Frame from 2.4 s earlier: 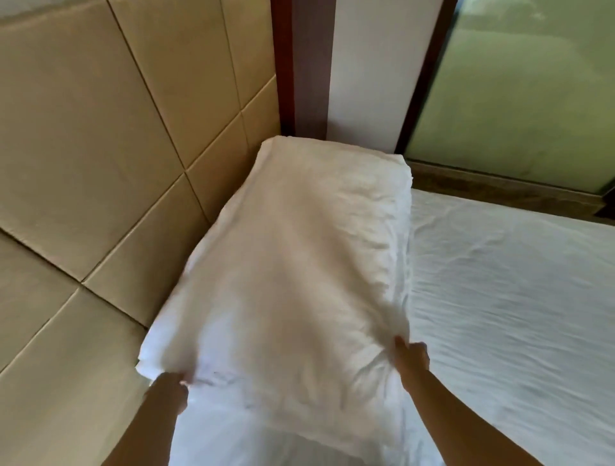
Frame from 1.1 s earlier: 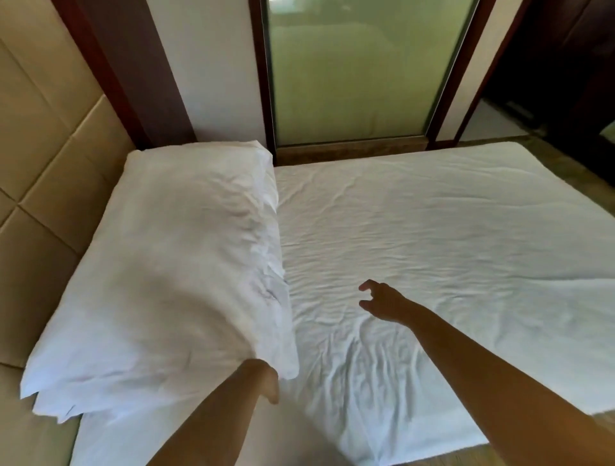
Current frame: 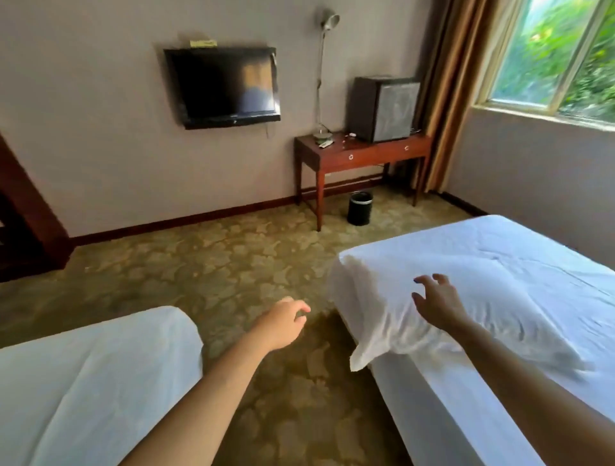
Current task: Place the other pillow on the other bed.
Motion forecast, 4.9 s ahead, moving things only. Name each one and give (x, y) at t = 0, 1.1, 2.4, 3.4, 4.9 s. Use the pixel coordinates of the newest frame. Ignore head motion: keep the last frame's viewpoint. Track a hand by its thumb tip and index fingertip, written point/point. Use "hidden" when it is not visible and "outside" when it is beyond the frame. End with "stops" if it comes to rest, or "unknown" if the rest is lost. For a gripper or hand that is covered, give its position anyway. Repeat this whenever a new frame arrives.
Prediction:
white pillow: (456, 307) (456, 307) (444, 300) (564, 379) hidden
left hand: (305, 312)/(310, 307) (428, 212)/(434, 211) (452, 269)/(453, 261) outside unknown
right hand: (413, 293)/(416, 279) (554, 257)/(565, 260) (484, 310)/(510, 344) outside unknown

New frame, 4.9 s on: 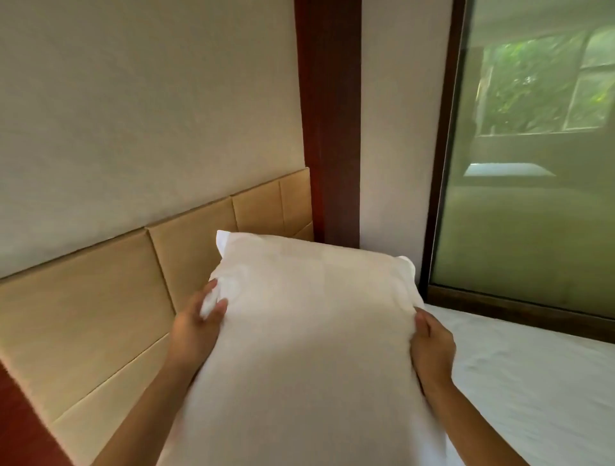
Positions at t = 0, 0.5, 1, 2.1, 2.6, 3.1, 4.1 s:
white pillow: (312, 365) (308, 332) (305, 313) (298, 320) (316, 311) (333, 298) (339, 301)

